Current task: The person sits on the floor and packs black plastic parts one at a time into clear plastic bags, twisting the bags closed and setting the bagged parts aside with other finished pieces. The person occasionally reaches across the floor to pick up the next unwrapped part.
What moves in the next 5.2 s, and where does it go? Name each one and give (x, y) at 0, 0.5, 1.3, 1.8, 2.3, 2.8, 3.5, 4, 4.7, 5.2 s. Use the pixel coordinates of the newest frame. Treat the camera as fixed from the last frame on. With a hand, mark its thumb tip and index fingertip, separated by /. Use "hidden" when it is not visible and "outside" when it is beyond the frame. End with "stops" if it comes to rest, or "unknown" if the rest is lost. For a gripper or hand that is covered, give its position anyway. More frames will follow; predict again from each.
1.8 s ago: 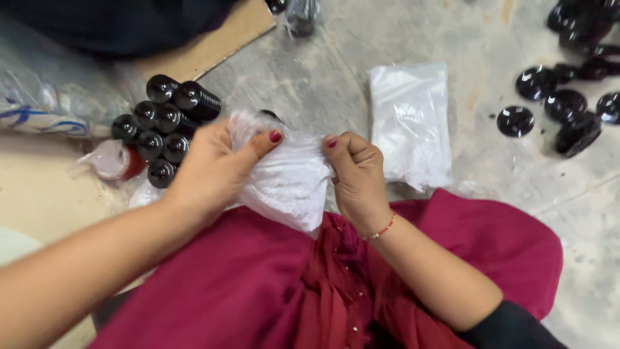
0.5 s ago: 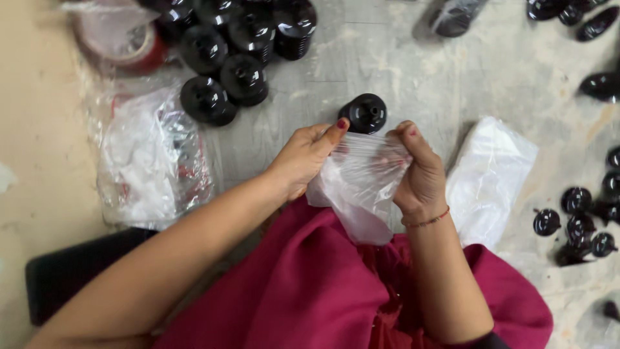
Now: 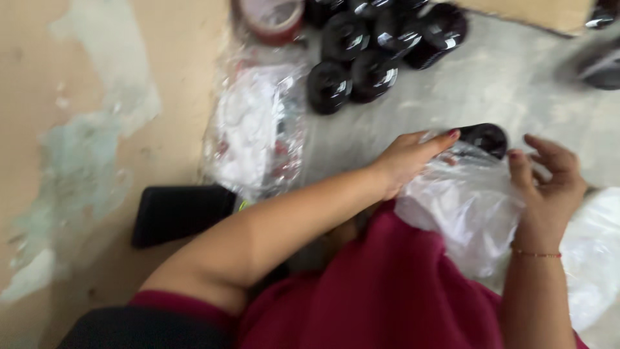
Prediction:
stack of black plastic parts: (481, 142) (481, 142) (481, 142) (481, 142) (420, 149) (537, 172) (502, 200) (494, 211) (503, 184) (528, 116)
clear plastic bag: (467, 199) (458, 176) (426, 186) (418, 130) (418, 144) (497, 157) (468, 178) (456, 187) (454, 167) (471, 115)
bunch of clear plastic bags: (455, 213) (446, 190) (397, 202) (388, 146) (385, 163) (419, 61) (415, 190) (400, 191) (381, 75) (397, 180)
left hand: (454, 134)/(456, 151) (446, 101)/(455, 110) (410, 161)/(402, 160) (405, 106)/(391, 106) (413, 116)/(413, 119) (438, 155)/(438, 156) (447, 187)/(474, 149) (449, 176)/(442, 159) (424, 150)/(438, 146) (435, 121)/(434, 127)
right hand: (515, 157)/(529, 145) (538, 127)/(538, 105) (499, 177)/(498, 179) (459, 116)/(467, 125) (458, 133)/(447, 134) (515, 197)/(518, 196) (498, 194)/(507, 172) (480, 198)/(491, 193) (496, 178)/(488, 171) (500, 150)/(494, 147)

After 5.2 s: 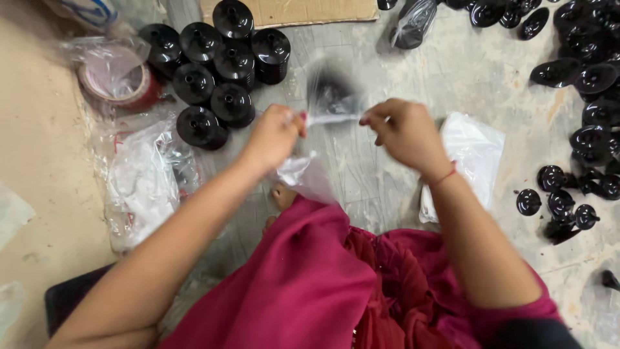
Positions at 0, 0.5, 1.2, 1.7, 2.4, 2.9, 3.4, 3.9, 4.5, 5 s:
stack of black plastic parts: (333, 95) (323, 156) (340, 174) (332, 180) (346, 186) (333, 181) (350, 163) (324, 188) (324, 194) (327, 193)
clear plastic bag: (333, 102) (323, 155) (341, 171) (332, 177) (343, 182) (333, 178) (349, 159) (323, 183) (323, 191) (326, 189)
bunch of clear plastic bags: (305, 176) (308, 183) (317, 188) (308, 197) (317, 195) (272, 112) (258, 96) (289, 197) stops
left hand: (310, 117)/(313, 122) (316, 133)/(326, 141) (336, 167)/(342, 164) (330, 154)/(332, 153) (329, 172)/(333, 162) (329, 169)/(333, 166) (320, 165)/(327, 158) (325, 158)/(328, 168) (324, 175)/(330, 177) (326, 167)/(330, 166)
right hand: (366, 119)/(363, 118) (345, 153)/(350, 152) (352, 156)/(345, 132) (345, 157)/(342, 154) (340, 173)/(337, 167) (350, 161)/(337, 154) (365, 153)/(374, 159) (344, 173)/(342, 177) (340, 176)/(334, 162) (346, 173)/(348, 169)

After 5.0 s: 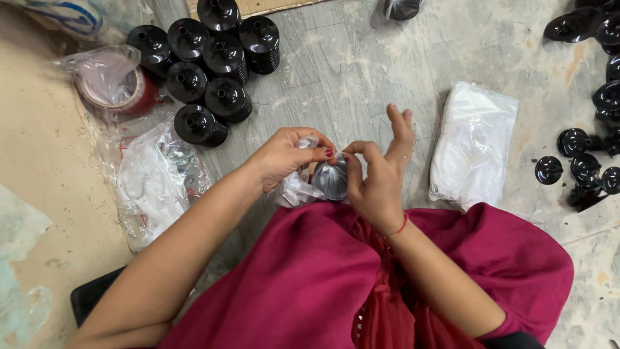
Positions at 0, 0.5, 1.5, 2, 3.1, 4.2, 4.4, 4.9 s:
stack of black plastic parts: (331, 179) (338, 175) (341, 160) (412, 57) hidden hidden (539, 14) (539, 14)
stack of black plastic parts: (260, 43) (260, 43) (260, 43) (260, 43) (253, 39) (352, 157) stops
clear plastic bag: (331, 175) (338, 173) (341, 157) (414, 55) hidden hidden (539, 14) (539, 14)
clear plastic bag: hidden hidden hidden hidden (275, 152) (338, 157) (336, 159) (329, 157)
bunch of clear plastic bags: (295, 188) (295, 187) (255, 100) (324, 166) (277, 165) (331, 173) (329, 181) (325, 177)
left hand: (329, 154)/(333, 152) (329, 162)/(331, 155) (334, 157)/(331, 152) (314, 134)/(311, 111) (260, 114)/(265, 97) (339, 139)/(340, 130) (326, 120)/(334, 116) (318, 112)/(318, 111)
right hand: (350, 157)/(351, 153) (328, 182)/(327, 154) (353, 150)/(353, 150) (411, 70)/(424, 43) (261, 70)/(250, 27) (365, 140)/(363, 138) (366, 134)/(363, 140) (364, 136)/(358, 134)

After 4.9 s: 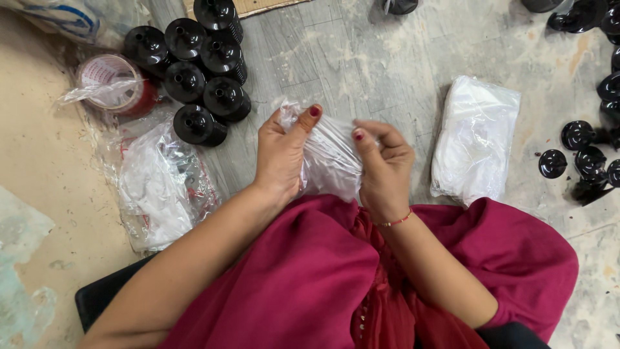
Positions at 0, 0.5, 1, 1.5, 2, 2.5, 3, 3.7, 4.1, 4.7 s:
stack of black plastic parts: (351, 154) (351, 154) (351, 154) (351, 154) (351, 154) (354, 148) (350, 172) (350, 164) (335, 150) (344, 156)
clear plastic bag: (329, 155) (340, 161) (342, 161) (358, 150) (347, 158) (350, 142) (351, 163) (350, 172) (346, 145) (345, 150)
bunch of clear plastic bags: (325, 174) (332, 176) (330, 177) (310, 183) (327, 174) (271, 160) (304, 178) (255, 153) (247, 140) (315, 140)
left hand: (317, 110)/(317, 109) (332, 133)/(325, 125) (331, 131)/(332, 128) (308, 125)/(314, 141) (329, 139)/(316, 143) (327, 132)/(328, 124) (339, 132)/(338, 141) (333, 184)/(347, 175) (318, 153)/(329, 132) (332, 148)/(330, 134)
right hand: (364, 133)/(358, 131) (378, 132)/(375, 131) (387, 132)/(379, 135) (429, 130)/(417, 148) (376, 148)/(384, 152) (371, 131)/(368, 129) (375, 143)/(363, 144) (374, 170)/(377, 165) (368, 148)/(363, 132) (375, 150)/(372, 127)

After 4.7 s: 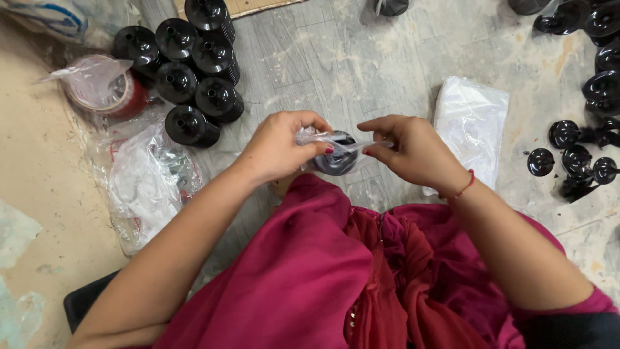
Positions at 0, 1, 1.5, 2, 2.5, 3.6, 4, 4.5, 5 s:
stack of black plastic parts: (335, 154) (330, 135) (330, 125) (336, 154) (337, 169) (340, 179) stops
clear plastic bag: (338, 150) (331, 136) (332, 125) (336, 148) (335, 164) (336, 175) stops
bunch of clear plastic bags: (308, 141) (216, 124) (225, 155) (295, 179) (312, 180) (265, 170) (263, 177) (294, 187) (293, 186)
left hand: (326, 148)/(323, 134) (307, 144)/(319, 135) (320, 140)/(313, 137) (330, 142)/(340, 147) (336, 161)/(349, 150) (335, 180)/(346, 174) (338, 163)/(342, 160) (328, 160)/(332, 157) (328, 169)/(330, 162)
right hand: (368, 150)/(364, 128) (377, 146)/(369, 143) (364, 120)/(363, 121) (354, 139)/(363, 138) (346, 157)/(345, 155) (350, 168)/(342, 161) (354, 160)/(354, 149) (345, 170)/(340, 169) (335, 178)/(335, 174)

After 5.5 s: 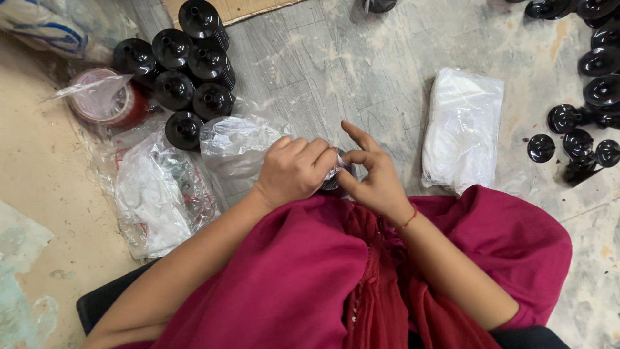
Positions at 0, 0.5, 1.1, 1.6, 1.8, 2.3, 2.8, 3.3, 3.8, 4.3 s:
stack of black plastic parts: (334, 173) (330, 163) (337, 165) (332, 157) (330, 161) (333, 164) (329, 157) (337, 179) (337, 174) (334, 165)
clear plastic bag: (335, 170) (332, 160) (338, 160) (332, 153) (331, 157) (335, 159) (330, 155) (335, 177) (337, 172) (334, 162)
bunch of clear plastic bags: (240, 148) (245, 176) (281, 192) (300, 184) (290, 186) (305, 183) (295, 183) (309, 189) (306, 186) (297, 184)
left hand: (327, 161)/(327, 157) (329, 160)/(331, 155) (327, 157)/(333, 144) (323, 138)/(328, 141) (321, 140)/(326, 140) (330, 152)/(335, 150) (326, 150)/(339, 143) (337, 172)/(341, 171) (336, 169)/(344, 166) (326, 152)/(328, 151)
right hand: (341, 173)/(340, 168) (341, 171)/(340, 159) (353, 152)/(349, 149) (346, 149)/(346, 145) (343, 155)/(343, 152) (354, 146)/(349, 144) (351, 152)/(348, 147) (334, 169)/(327, 162) (346, 161)/(340, 155) (338, 165)/(340, 158)

